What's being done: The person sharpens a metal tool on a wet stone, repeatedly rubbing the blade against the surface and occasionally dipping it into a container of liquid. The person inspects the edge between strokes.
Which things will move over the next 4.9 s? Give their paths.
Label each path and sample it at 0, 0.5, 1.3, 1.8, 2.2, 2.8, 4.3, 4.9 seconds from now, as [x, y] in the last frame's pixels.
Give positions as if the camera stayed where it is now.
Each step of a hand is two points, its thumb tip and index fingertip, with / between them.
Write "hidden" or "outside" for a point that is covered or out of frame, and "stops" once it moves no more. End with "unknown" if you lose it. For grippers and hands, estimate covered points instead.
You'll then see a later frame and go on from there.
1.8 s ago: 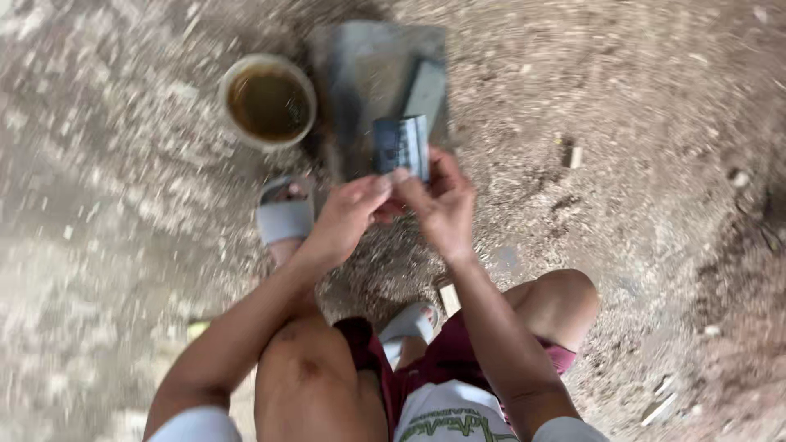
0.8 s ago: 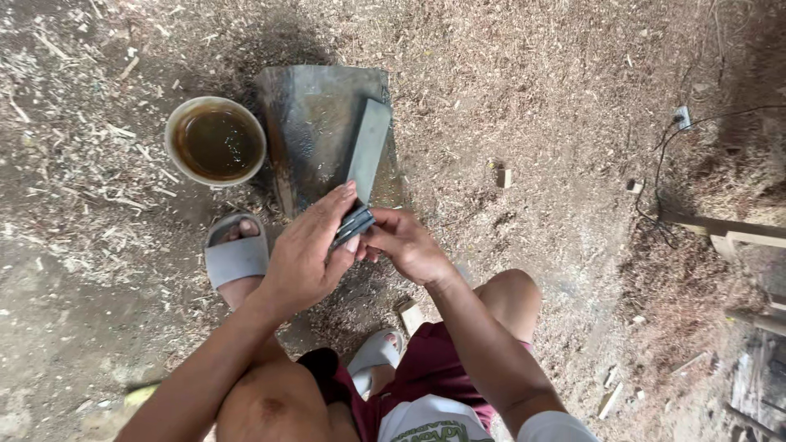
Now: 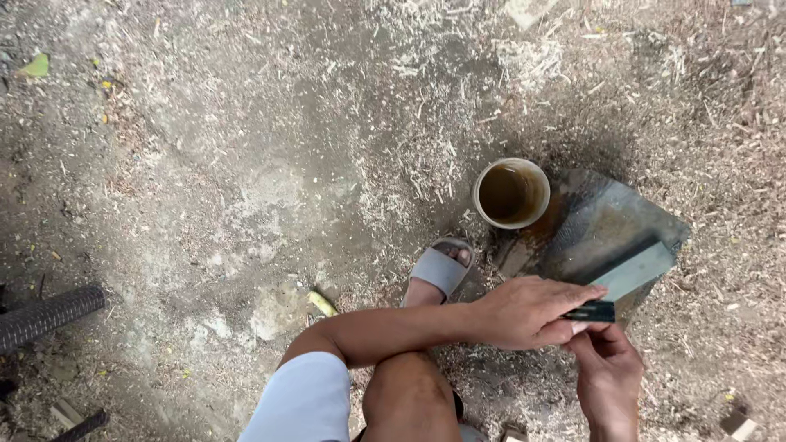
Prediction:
black blade holder: [589, 312] [584, 311] [582, 342] [607, 338] [567, 343] [576, 346] [610, 254] [610, 254]
slotted metal planer blade: hidden hidden hidden hidden [632, 368] [618, 365] [607, 299] [584, 319]
slotted metal planer blade: hidden hidden hidden hidden hidden hidden [550, 230] [586, 277]
left hand: [573, 332]/[604, 292] [581, 322]/[606, 281] [575, 367]/[592, 332] [558, 313]/[580, 317] [562, 327]/[586, 335] [554, 327]/[579, 340] [548, 238]/[548, 234] [499, 190]/[498, 188]
right hand: [579, 331]/[578, 322] [574, 332]/[588, 327] [577, 358]/[596, 341] [584, 389]/[632, 354] [608, 411]/[652, 337] [567, 385]/[641, 340] [586, 306]/[622, 304] [580, 324]/[597, 304]

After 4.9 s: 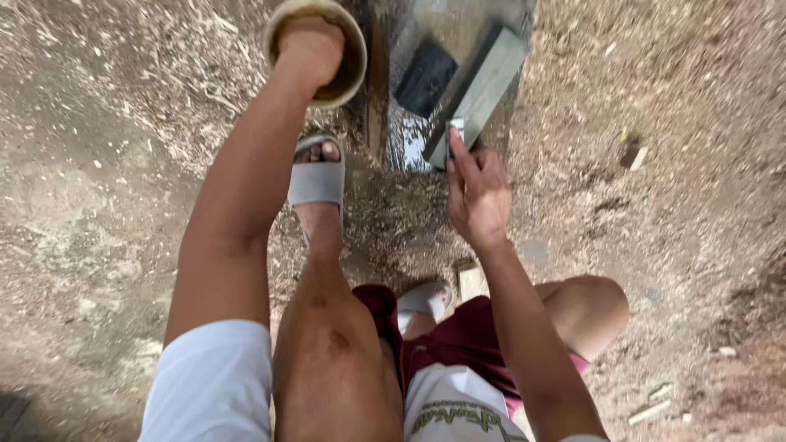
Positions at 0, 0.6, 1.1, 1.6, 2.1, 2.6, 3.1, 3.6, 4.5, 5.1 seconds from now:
slotted metal planer blade: [454, 140] [452, 127] [449, 117] [451, 110] [452, 103] [453, 95] [456, 103] [469, 90] [475, 82] [483, 123]
slotted metal planer blade: [424, 98] [485, 121] [425, 122] [421, 103] [420, 120] [417, 121] [416, 124] [441, 106] [431, 113] [471, 121]
left hand: [312, 58]/[310, 55] [470, 121]/[456, 118] [432, 140]/[414, 124] [429, 110]/[418, 106] [421, 114]/[413, 104] [420, 132]/[411, 122] [436, 139]/[424, 127] [424, 120]/[417, 104] [424, 113]/[411, 110] [477, 111]/[471, 87]
right hand: [456, 147]/[456, 116] [462, 134]/[461, 131] [459, 116]/[452, 85] [470, 105]/[460, 78] [474, 85]/[468, 64] [464, 124]/[461, 97] [461, 112]/[463, 79] [463, 95]/[459, 67] [470, 113]/[473, 82] [509, 112]/[540, 79]

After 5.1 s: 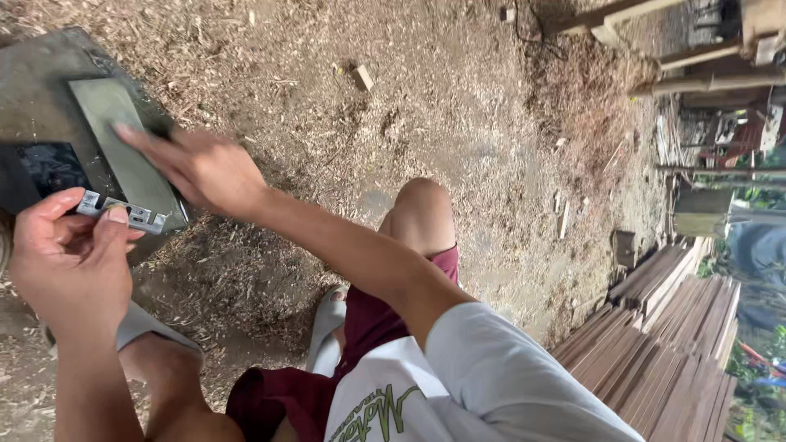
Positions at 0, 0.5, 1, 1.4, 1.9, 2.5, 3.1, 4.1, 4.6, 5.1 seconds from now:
slotted metal planer blade: [155, 194] [190, 215] [145, 227] [157, 234] [130, 189] [98, 134] [166, 203] hidden hidden [106, 172]
slotted metal planer blade: [122, 212] [131, 202] [136, 262] [140, 242] [134, 251] [138, 249] [142, 247] [137, 241] [119, 229] [119, 246]
left hand: [113, 203]/[79, 191] [139, 222]/[100, 215] [153, 241]/[124, 251] [158, 248]/[126, 258] [158, 250]/[128, 260] [160, 247]/[132, 258] [160, 246]/[129, 253] [158, 239]/[127, 249] [158, 239]/[125, 247] [140, 242]/[105, 248]
right hand: [161, 168]/[128, 132] [197, 229]/[180, 189] [153, 210]/[119, 195] [159, 213]/[113, 198] [162, 206]/[127, 191] [132, 151]/[91, 134] [160, 187]/[129, 169] [139, 152]/[110, 150] [112, 151]/[101, 147] [154, 187]/[111, 175]

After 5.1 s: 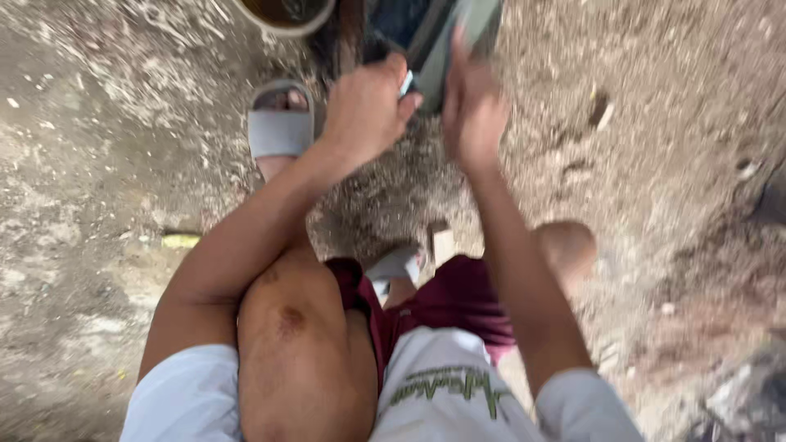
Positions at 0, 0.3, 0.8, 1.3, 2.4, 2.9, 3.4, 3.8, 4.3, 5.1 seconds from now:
slotted metal planer blade: [461, 25] outside outside [445, 70] hidden [452, 58] [437, 100] [432, 101] [449, 42] [449, 51]
slotted metal planer blade: [405, 83] [407, 75] [404, 61] [398, 80] [397, 70] [399, 87] [402, 96] [402, 98] [402, 84] [403, 83]
left hand: [420, 96]/[396, 75] [422, 94]/[397, 75] [416, 79]/[392, 58] [414, 80]/[390, 51] [414, 94]/[387, 79] [413, 99]/[387, 79] stops
right hand: [466, 68]/[464, 31] [478, 31]/outside [472, 32]/[472, 20] [454, 54]/[458, 21] [469, 16]/[465, 3] [455, 60]/[454, 28] [446, 85]/[446, 54] [451, 83]/[447, 53] [451, 60]/[444, 31] [452, 69]/[453, 39]

